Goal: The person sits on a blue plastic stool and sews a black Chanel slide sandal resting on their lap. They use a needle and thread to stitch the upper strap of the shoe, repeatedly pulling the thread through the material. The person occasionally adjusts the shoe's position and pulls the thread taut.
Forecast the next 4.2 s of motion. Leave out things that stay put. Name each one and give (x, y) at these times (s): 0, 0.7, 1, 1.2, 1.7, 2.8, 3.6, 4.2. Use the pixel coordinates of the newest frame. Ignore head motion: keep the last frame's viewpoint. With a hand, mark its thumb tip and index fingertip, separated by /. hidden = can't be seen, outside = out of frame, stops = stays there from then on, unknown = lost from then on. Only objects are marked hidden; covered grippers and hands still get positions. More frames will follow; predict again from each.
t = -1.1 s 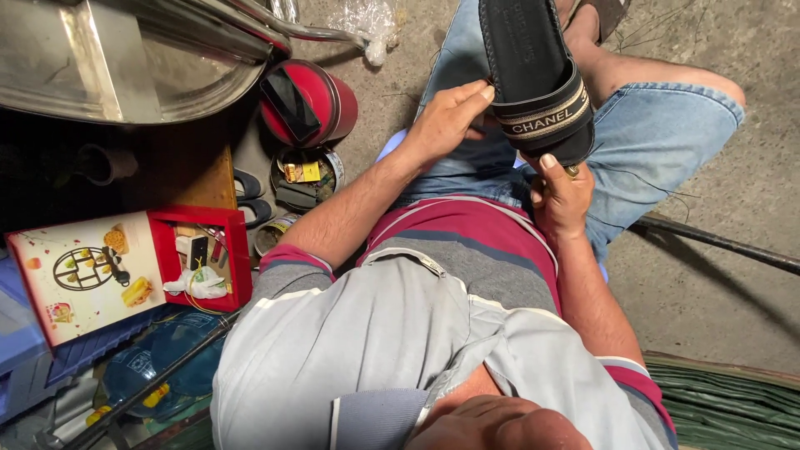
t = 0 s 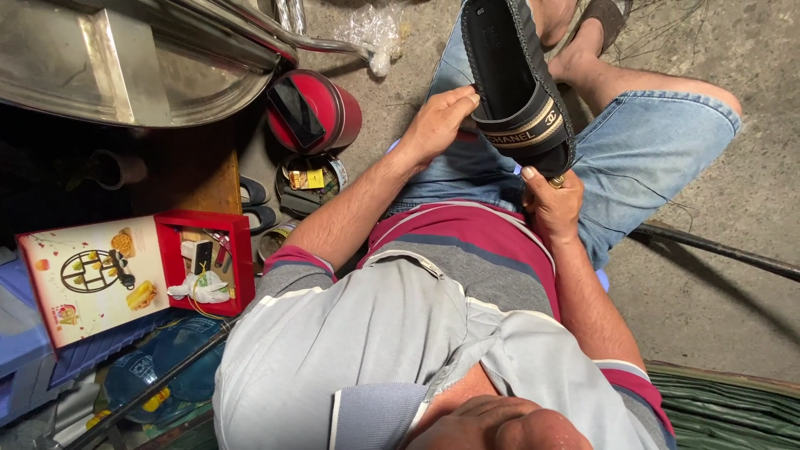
black Chanel slide sandal: (518, 85) (660, 152) (608, 115) (610, 103) (605, 99) (600, 97) (610, 113) (618, 103)
wooden-handled stitching awl: (558, 181) (731, 171) (645, 99) (649, 86) hidden hidden (668, 142) (668, 142)
left hand: (474, 98)/(458, 111) (543, 159)/(530, 174) (580, 174)/(603, 126) (595, 144)/(612, 95) (588, 134)/(629, 78) (596, 142)/(634, 83) (577, 131)/(596, 91) (575, 210)/(605, 175)
right hand: (525, 169)/(534, 192) (696, 144)/(724, 109) (620, 82)/(626, 60) (620, 69)/(632, 47) (650, 138)/(629, 115) (635, 137)/(621, 119) (614, 175)/(608, 161) (592, 202)/(590, 197)

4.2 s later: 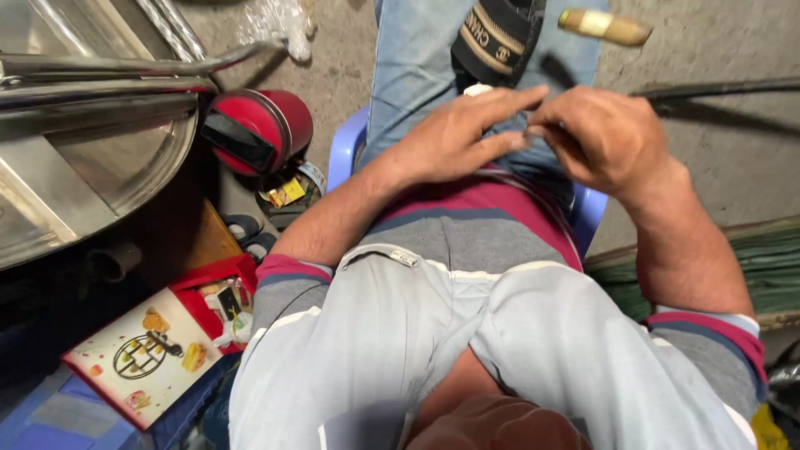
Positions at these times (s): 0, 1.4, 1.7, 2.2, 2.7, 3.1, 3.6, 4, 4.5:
wooden-handled stitching awl: (602, 26) (602, 26) (602, 26) (602, 26) hidden hidden hidden hidden outside
thin dark sewing thread: hidden (399, 61) (404, 66) (514, 101) (442, 74) (389, 54) outside (564, 7) hidden
left hand: (524, 143)/(543, 91) outside (506, 117)/(525, 79) (502, 121)/(508, 113) (504, 11)/outside (505, 24)/(507, 4) (426, 60)/(432, 41) (373, 108)/(379, 99) (296, 181)/(298, 195)
right hand: (539, 127)/(537, 120) (594, 94)/(590, 93) (515, 98)/(517, 97) (535, 83)/(529, 84) (543, 33)/outside (547, 33)/(542, 5) unknown

